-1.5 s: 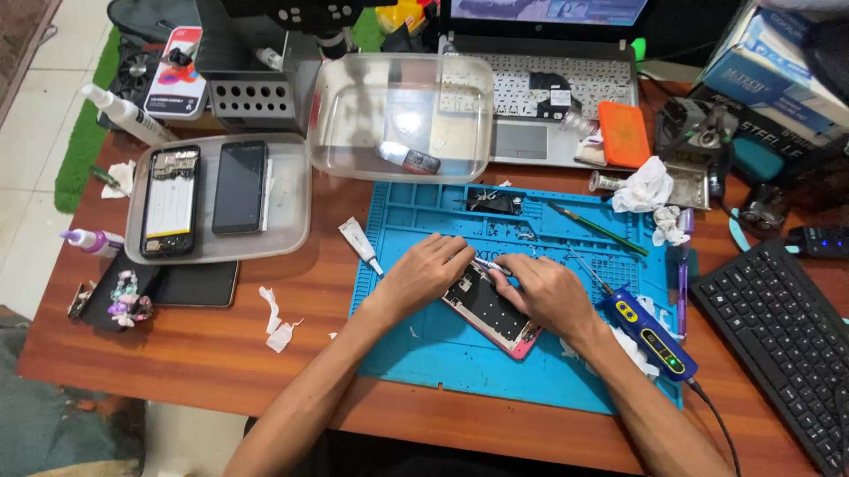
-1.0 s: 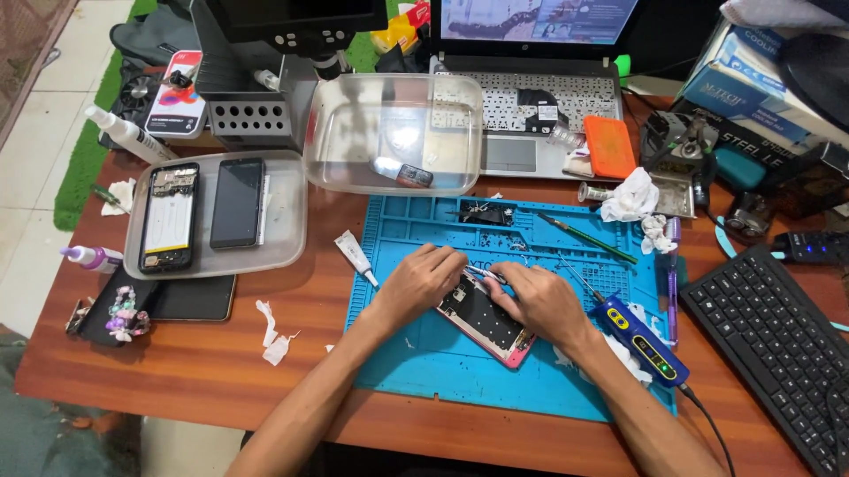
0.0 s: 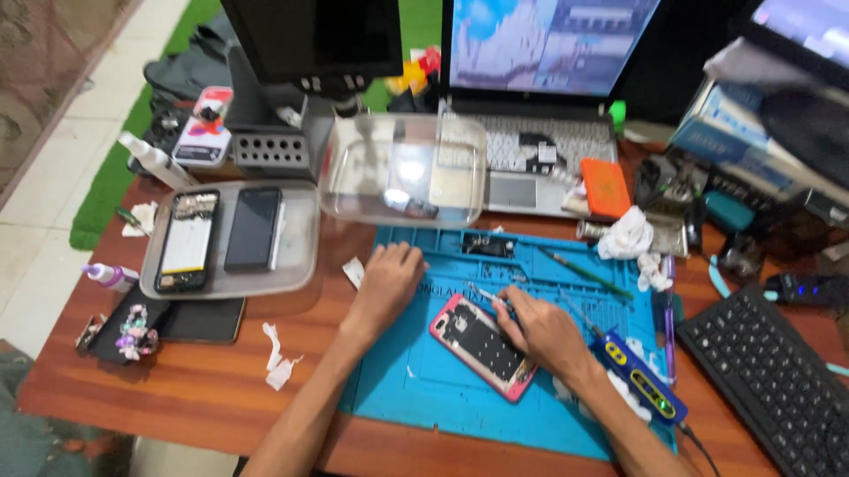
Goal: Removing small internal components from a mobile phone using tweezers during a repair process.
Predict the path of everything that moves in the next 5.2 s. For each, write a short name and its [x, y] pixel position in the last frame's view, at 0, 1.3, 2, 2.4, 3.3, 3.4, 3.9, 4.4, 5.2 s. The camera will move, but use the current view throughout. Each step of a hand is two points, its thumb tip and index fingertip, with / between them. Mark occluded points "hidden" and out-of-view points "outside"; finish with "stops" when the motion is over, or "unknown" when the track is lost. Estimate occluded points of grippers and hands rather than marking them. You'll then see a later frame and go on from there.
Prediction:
dark metal precision screwdriver: hidden [435, 280] [371, 260] [364, 260] [357, 247] [361, 269] [378, 276] [419, 286] [420, 285]
left hand: [425, 268]/[417, 265] [432, 271]/[440, 268] [375, 237]/[387, 236] [367, 235]/[380, 234] [362, 242]/[370, 242] [370, 255]/[382, 255] [393, 249]/[399, 246] [426, 275]/[428, 271] [431, 278]/[430, 273]
right hand: [495, 314]/[498, 300] [429, 266]/[430, 259] [410, 269]/[410, 268] [410, 257]/[408, 256] [420, 231]/[421, 221] [419, 245]/[419, 242] [415, 257]/[407, 253] [433, 246]/[424, 250] [426, 250]/[423, 250]

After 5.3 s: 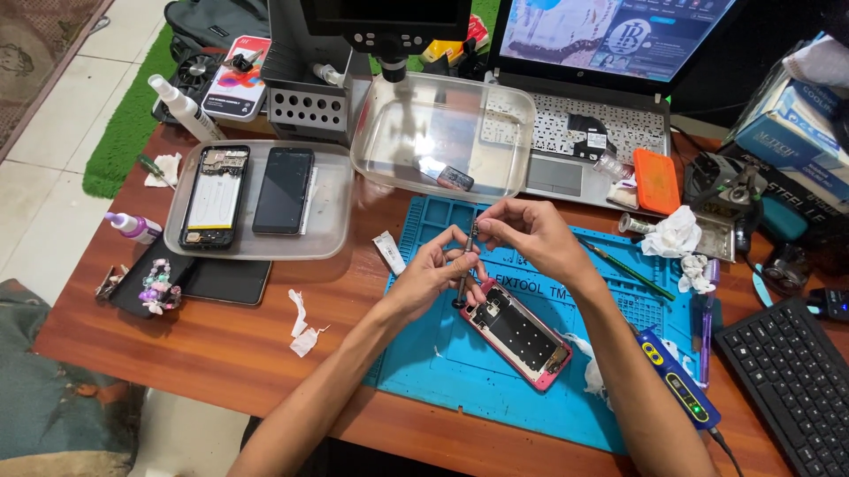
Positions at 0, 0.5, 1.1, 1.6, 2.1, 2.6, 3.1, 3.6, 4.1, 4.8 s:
dark metal precision screwdriver: [466, 262] [462, 260] [415, 230] [423, 226] [483, 277] [475, 269] [472, 266] [471, 265] stops
clear plastic container holding a small dark part: [442, 138] [442, 138] [442, 138] [442, 138] [442, 138] [446, 139] [485, 129] [553, 109] stops
left hand: [479, 255]/[478, 250] [470, 243]/[482, 246] [415, 208]/[430, 208] [426, 215]/[440, 215] [487, 267]/[501, 260] [479, 258]/[492, 252] [476, 255]/[488, 250] [473, 253]/[485, 247] [474, 255]/[485, 249] [469, 249]/[480, 244]
right hand: [479, 225]/[474, 226] [478, 221]/[474, 226] [448, 232]/[446, 230] [473, 218]/[466, 213] [498, 199]/[492, 190] [505, 203]/[512, 201] [551, 185]/[556, 184] [610, 166]/[615, 161] [593, 177]/[597, 157] [477, 223]/[471, 226]

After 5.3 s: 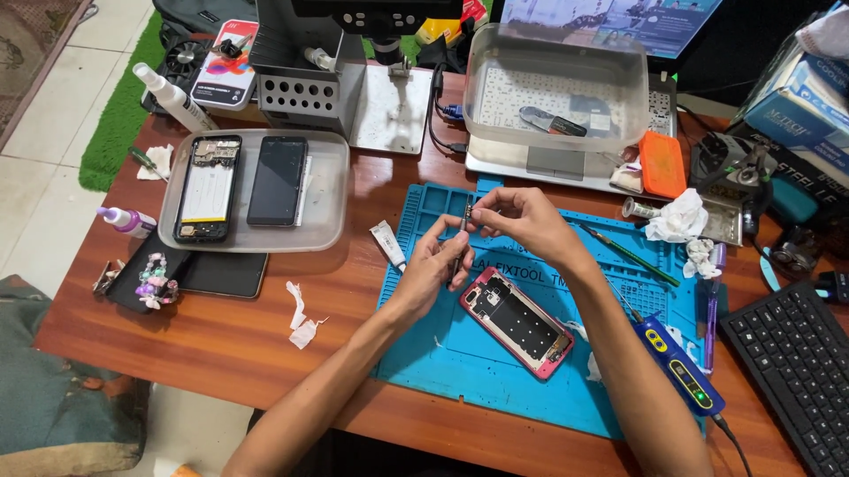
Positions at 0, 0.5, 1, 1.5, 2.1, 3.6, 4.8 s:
dark metal precision screwdriver: [462, 241] [460, 237] [455, 235] [400, 220] [430, 234] [439, 236] [446, 236]
left hand: [465, 234]/[472, 226] [462, 232]/[471, 224] [458, 228]/[467, 221] [406, 199]/[416, 196] [441, 223]/[447, 219] [449, 226]/[454, 223] [456, 227]/[456, 226]
right hand: [469, 215]/[466, 215] [469, 214]/[467, 215] [464, 209]/[463, 210] [456, 226]/[458, 222] [465, 205]/[451, 203] [469, 195]/[453, 201] [460, 207]/[458, 205]

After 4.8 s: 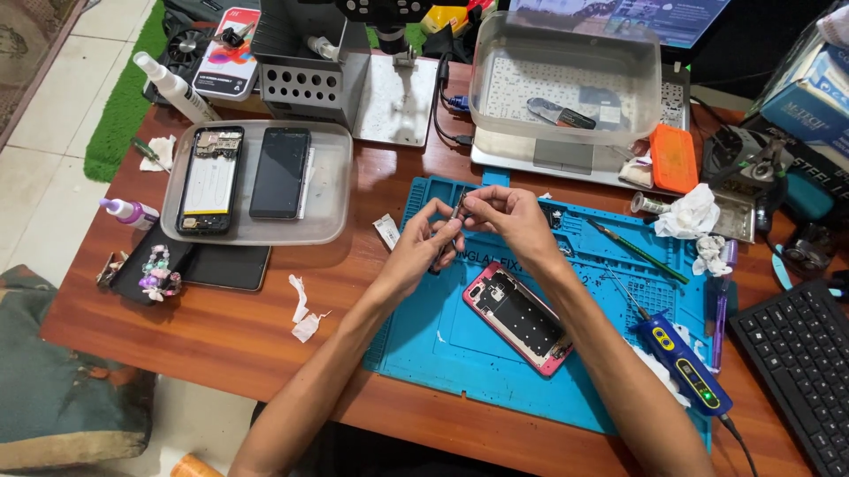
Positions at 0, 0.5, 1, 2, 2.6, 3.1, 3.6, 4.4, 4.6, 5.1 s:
dark metal precision screwdriver: [448, 229] [448, 228] [450, 228] [399, 205] [406, 213] [408, 214] [458, 252] [456, 238] [457, 238] [438, 224]
left hand: [459, 220]/[459, 219] [456, 217]/[457, 216] [458, 216]/[464, 215] [395, 176]/[407, 181] [408, 196]/[422, 197] [408, 202]/[422, 200] [460, 246]/[479, 233] [461, 246]/[468, 227] [462, 245]/[467, 226] [445, 226]/[452, 211]
right hand: [463, 200]/[461, 199] [465, 198]/[460, 196] [469, 197]/[466, 198] [465, 205]/[463, 203] [462, 193]/[463, 195] [477, 180]/[473, 180] [487, 212]/[483, 216] [474, 208]/[467, 205] [466, 207]/[464, 202] [474, 189]/[464, 190]

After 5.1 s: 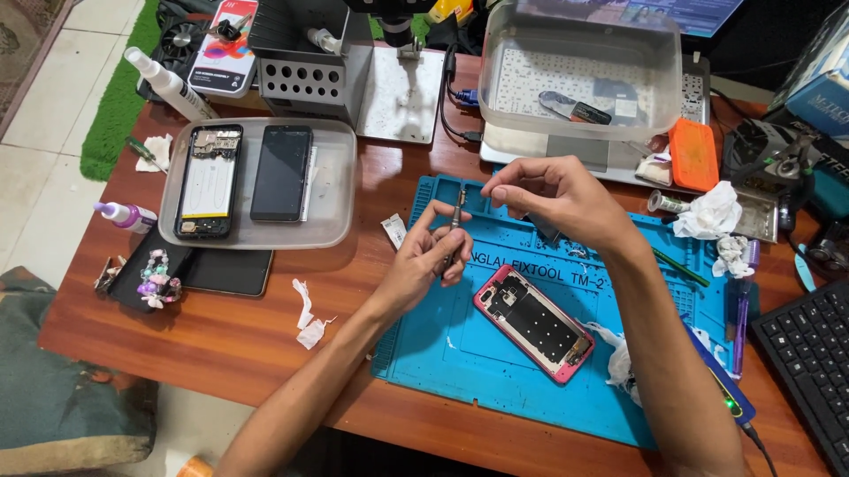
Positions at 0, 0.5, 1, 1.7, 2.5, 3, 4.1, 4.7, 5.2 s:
right hand: [493, 194]/[482, 194] [494, 202]/[490, 192] [494, 243]/[490, 237] [488, 227]/[482, 229] [483, 201]/[473, 198] [478, 204]/[469, 201] [476, 207]/[477, 207] [483, 204]/[478, 207] [493, 187]/[487, 185]

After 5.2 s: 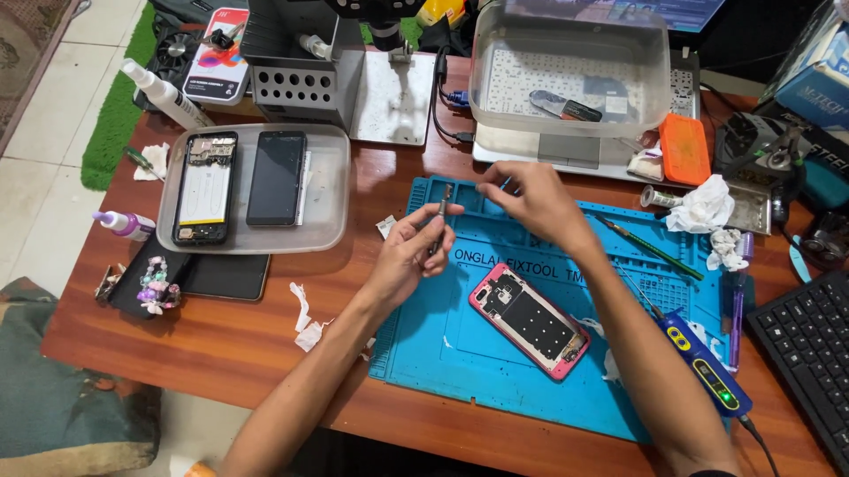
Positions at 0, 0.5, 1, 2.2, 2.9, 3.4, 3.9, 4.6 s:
right hand: [483, 187]/[478, 185] [474, 195]/[469, 192] [480, 189]/[477, 184] [465, 194]/[459, 195] [465, 190]/[460, 190] [452, 199]/[449, 198] [461, 200]/[461, 198] [456, 200]/[450, 199]

